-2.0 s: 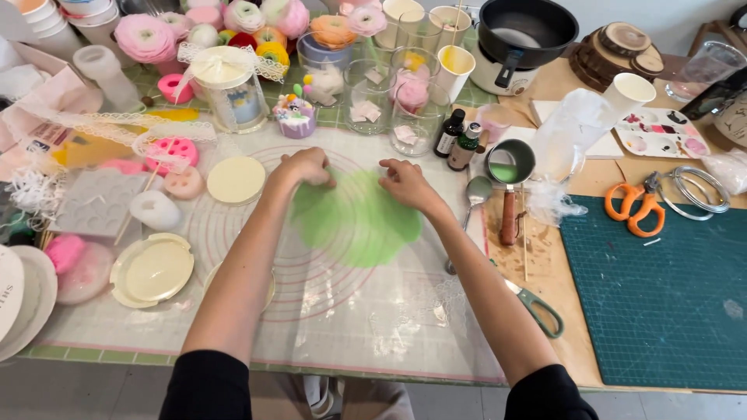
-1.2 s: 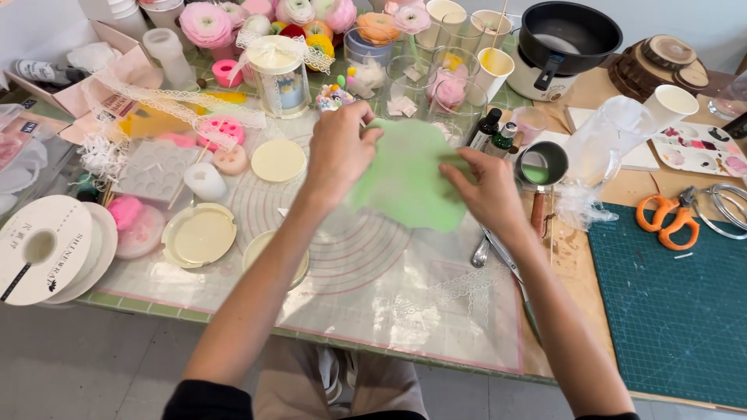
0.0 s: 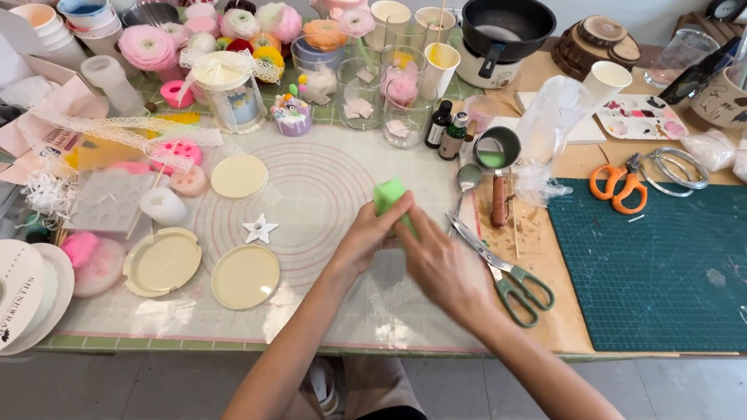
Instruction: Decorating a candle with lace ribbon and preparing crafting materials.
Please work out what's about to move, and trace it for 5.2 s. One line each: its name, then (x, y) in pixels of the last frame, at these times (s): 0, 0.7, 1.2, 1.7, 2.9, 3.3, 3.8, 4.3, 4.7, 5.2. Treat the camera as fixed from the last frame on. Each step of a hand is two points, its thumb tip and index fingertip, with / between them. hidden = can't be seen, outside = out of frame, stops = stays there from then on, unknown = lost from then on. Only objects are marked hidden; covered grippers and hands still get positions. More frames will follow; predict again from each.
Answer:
green wax sheet: (393, 201) (454, 231) (507, 211) (484, 193) (518, 174) (509, 188) (501, 129) (497, 132) (491, 106) (501, 125)
small metal pot with wooden handle: (497, 149) (497, 149) (497, 149) (497, 149) (497, 149) (497, 149) (498, 148) (503, 143) (505, 133) (517, 127)
left hand: (408, 198)/(411, 209) (460, 218)/(477, 215) (500, 211)/(501, 180) (477, 191)/(487, 197) (515, 195)/(509, 215) (499, 197)/(507, 210) (500, 131)/(490, 111) (497, 125)/(480, 108) (481, 107)/(465, 105) (487, 117)/(473, 121)
right hand: (425, 242)/(402, 219) (447, 273)/(458, 196) (513, 200)/(514, 159) (535, 201)/(487, 174) (524, 164)/(502, 164) (503, 177)/(499, 170) (488, 197)/(503, 191) (499, 181)/(501, 190) (488, 183)/(492, 183) (502, 183)/(510, 181)

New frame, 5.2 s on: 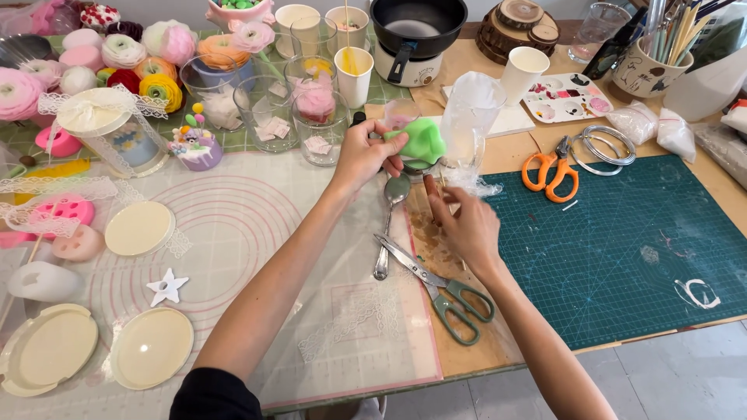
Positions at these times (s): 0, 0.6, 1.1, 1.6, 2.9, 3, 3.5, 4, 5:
green wax sheet: (419, 141) (428, 160) (438, 164) (422, 149) hidden hidden (412, 164) (412, 164) outside
small metal pot with wooden handle: (418, 165) (418, 165) (418, 165) (422, 159) (433, 167) (433, 166) (425, 149) (414, 116) outside
black saucepan: (418, 21) (418, 21) (418, 21) (418, 21) (418, 21) (418, 21) (418, 21) outside outside
left hand: (405, 134)/(393, 138) (417, 161)/(406, 167) (416, 162)/(410, 173) (420, 145)/(409, 130) (431, 165)/(431, 163) (430, 163)/(429, 164) (435, 88)/(431, 100) (398, 52)/(384, 70) outside
right hand: (432, 199)/(443, 193) (453, 165)/(456, 156) (467, 157)/(462, 155) (417, 225)/(437, 212) (443, 204)/(435, 199) (442, 204)/(434, 202) (436, 200)/(450, 212) (427, 175)/(433, 185) outside

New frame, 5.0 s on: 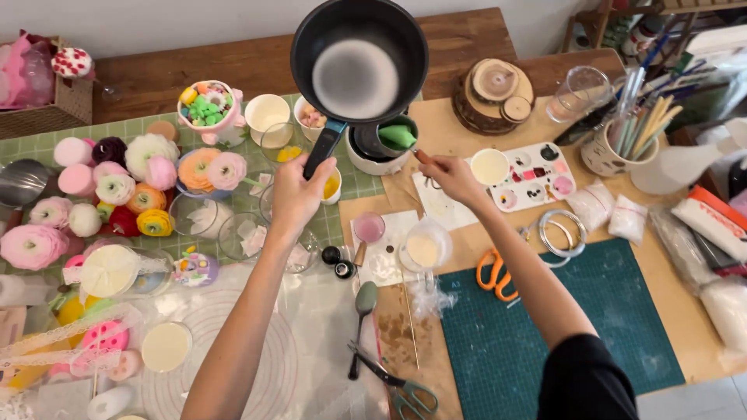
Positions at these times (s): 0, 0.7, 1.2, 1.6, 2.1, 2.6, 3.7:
green wax sheet: (397, 136) (375, 127) (380, 145) stops
small metal pot with wooden handle: (394, 135) (373, 120) (376, 141) (386, 153) (374, 143) stops
black saucepan: (358, 61) (364, 38) (363, 47) (389, 50) (427, 69) (451, 99) (465, 190)
white paper cup: (489, 169) (489, 169) (489, 169) (489, 169) (489, 169) (489, 169) (555, 194)
left hand: (332, 160)/(322, 176) (338, 137)/(335, 152) (339, 145)/(337, 159) (357, 155)/(352, 170) (395, 173)/(392, 186) (443, 204)/(440, 218) (477, 267)/(471, 280)
right hand: (423, 167)/(425, 168) (388, 147)/(386, 156) (402, 186)/(399, 175) (404, 184)/(398, 183) (399, 177)/(398, 186) (476, 177)/(500, 164) (543, 189)/(590, 152)

